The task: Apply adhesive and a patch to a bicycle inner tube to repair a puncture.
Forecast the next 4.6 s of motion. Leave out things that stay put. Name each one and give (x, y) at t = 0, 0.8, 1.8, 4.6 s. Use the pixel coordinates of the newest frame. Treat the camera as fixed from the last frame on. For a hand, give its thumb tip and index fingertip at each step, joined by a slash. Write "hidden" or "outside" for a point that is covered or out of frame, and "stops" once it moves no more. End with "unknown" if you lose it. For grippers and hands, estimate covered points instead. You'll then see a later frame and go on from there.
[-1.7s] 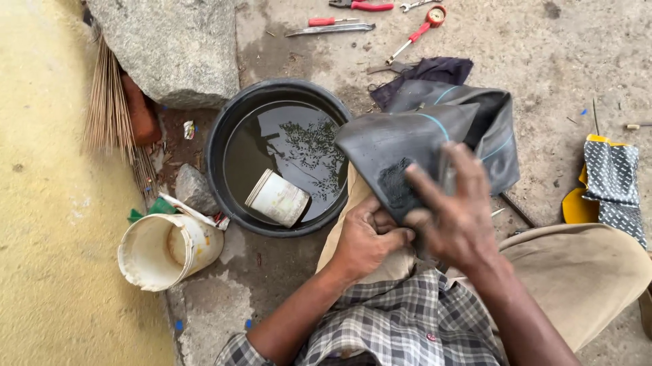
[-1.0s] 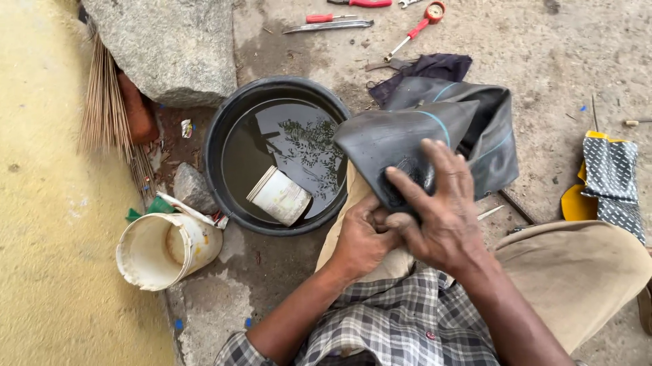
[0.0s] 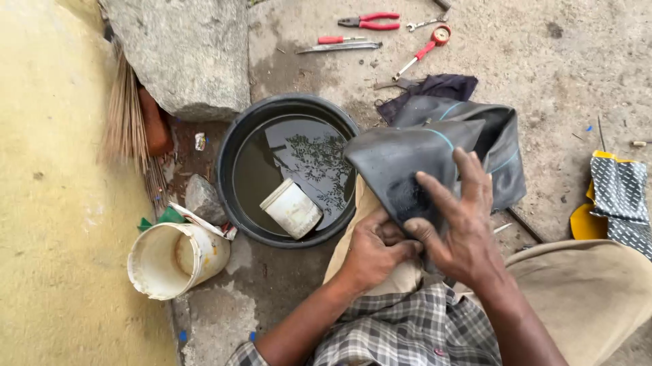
right hand: (411, 219)/(422, 175) (385, 247)/(392, 202) (414, 243)/(430, 197) (611, 143)/outside

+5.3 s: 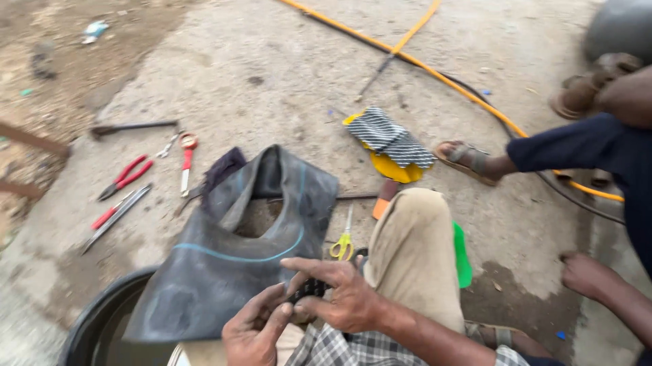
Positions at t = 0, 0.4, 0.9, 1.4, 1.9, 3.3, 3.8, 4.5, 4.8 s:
small black patch with white lettering: (309, 290) (276, 310) (286, 306) (282, 303) (283, 303) (281, 303) (292, 307) (292, 308) (282, 274)
left hand: (284, 309)/(276, 290) (276, 313)/(264, 295) (277, 316)/(277, 307) (272, 312)/(272, 305) (274, 307)/(276, 303) (272, 310)/(266, 306) (277, 310)/(272, 292) (280, 307)/(276, 299) (264, 282)/(263, 281)
right hand: (304, 307)/(283, 263) (289, 315)/(271, 291) (288, 313)/(278, 282) (285, 307)/(277, 280) (291, 301)/(277, 293) (289, 297)/(286, 281) (304, 301)/(299, 272) (300, 291)/(299, 263) (320, 247)/(307, 235)

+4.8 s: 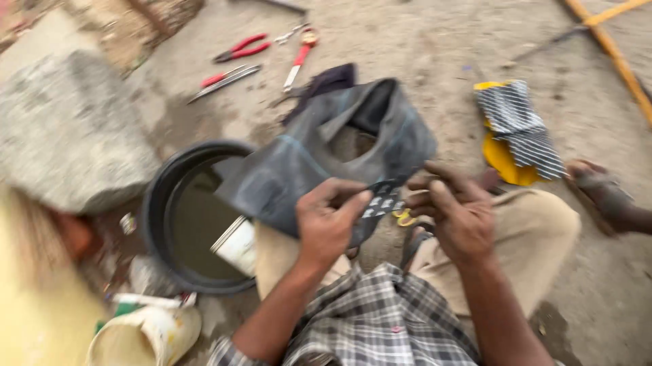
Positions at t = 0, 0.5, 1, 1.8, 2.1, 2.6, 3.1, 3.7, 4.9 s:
left hand: (364, 199)/(363, 197) (379, 210)/(362, 179) (394, 224)/(391, 204) (394, 223)/(397, 207) (394, 223)/(397, 209) (394, 222)/(395, 209) (393, 223)/(395, 211) (391, 221)/(390, 206) (342, 181)/(350, 183)
right hand: (430, 194)/(421, 177) (411, 204)/(419, 176) (413, 217)/(415, 183) (404, 212)/(410, 183) (404, 211)/(410, 187) (404, 212)/(410, 185) (404, 212)/(409, 187) (402, 213)/(413, 191) (469, 202)/(478, 184)

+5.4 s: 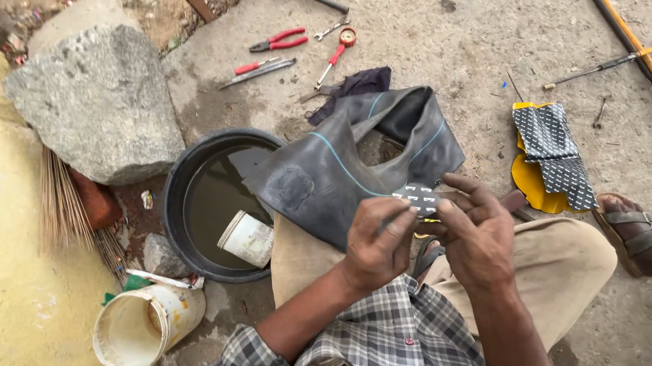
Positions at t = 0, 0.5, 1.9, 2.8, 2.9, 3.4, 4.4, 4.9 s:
black rubber inner tube with blue stripe: (354, 165) (354, 165) (363, 147) (348, 139) (347, 140) (347, 140) (352, 140) (355, 140)
small black patch with white lettering: (418, 201) (413, 234) (409, 164) (328, 196) (328, 198) (311, 198) (313, 193) (314, 189)
left hand: (411, 219)/(411, 207) (382, 226)/(386, 198) (272, 188)/(273, 172) (290, 218)/(259, 179) (298, 220)/(260, 178) (300, 210)/(264, 175) (301, 204)/(301, 190) (315, 202)/(295, 191)
right hand: (443, 205)/(446, 177) (433, 230)/(427, 179) (425, 149)/(428, 122) (340, 178)/(339, 155) (338, 179)/(337, 156) (329, 181)/(327, 160) (324, 181)/(327, 139) (336, 168)/(343, 123)

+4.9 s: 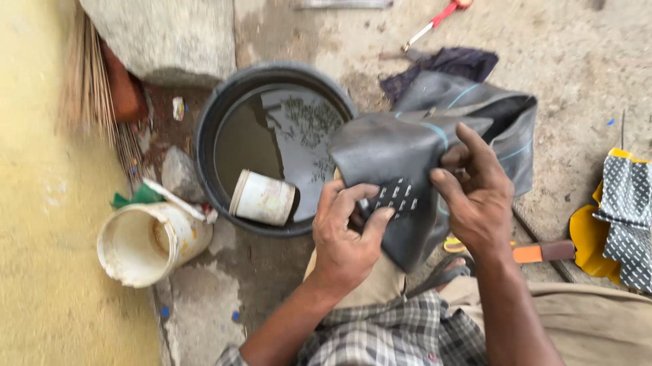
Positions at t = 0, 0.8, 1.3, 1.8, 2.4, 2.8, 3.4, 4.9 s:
black rubber inner tube with blue stripe: (433, 147) (444, 172) (434, 174) (433, 183) (427, 182) (423, 176) (434, 180) (437, 171)
small black patch with white lettering: (397, 197) (395, 201) (404, 198) (397, 194) (394, 207) (408, 208) (408, 203) (395, 201)
left hand: (391, 211)/(376, 191) (374, 200)/(362, 190) (369, 186)/(362, 168) (356, 164)/(356, 156) (397, 219)/(366, 160) (397, 217)/(362, 161) (404, 205)/(387, 167) (396, 219)/(367, 153)
right hand: (426, 181)/(454, 133) (407, 214)/(447, 151) (388, 217)/(432, 142) (371, 203)/(417, 129) (378, 189)/(421, 121) (408, 182)/(428, 128) (398, 232)/(426, 140) (407, 163)/(427, 122)

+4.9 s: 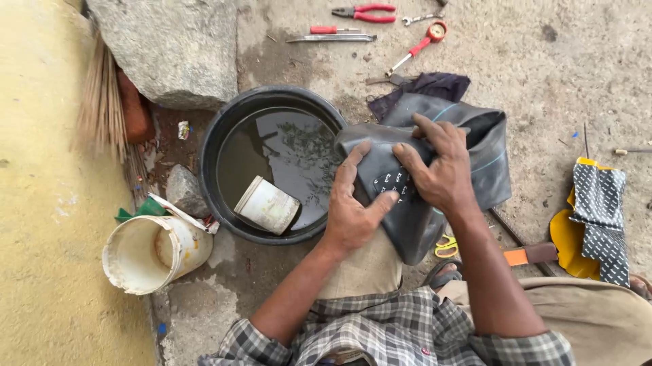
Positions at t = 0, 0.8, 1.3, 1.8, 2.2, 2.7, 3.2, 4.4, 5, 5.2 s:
black rubber inner tube with blue stripe: (426, 158) (429, 168) (421, 170) (431, 175) (432, 180) (420, 172) (421, 168) (446, 180) (456, 180) (454, 180)
small black patch with white lettering: (392, 186) (398, 192) (390, 197) (396, 199) (391, 199) (400, 193) (400, 195) (387, 191) (398, 190) (398, 192)
left hand: (394, 199)/(366, 145) (378, 170)/(372, 149) (366, 159)/(370, 147) (358, 166)/(371, 150) (354, 162)/(369, 152) (371, 171)/(369, 150) (369, 170)/(364, 150) (397, 208)/(361, 150) (381, 198)/(367, 156) (370, 178)/(361, 150)
right hand: (400, 154)/(415, 119) (402, 168)/(424, 130) (372, 180)/(404, 118) (364, 189)/(377, 113) (360, 185)/(389, 116) (381, 182)/(417, 126) (386, 219)/(442, 159) (401, 205)/(417, 140) (396, 208)/(412, 143) (393, 213)/(409, 147)

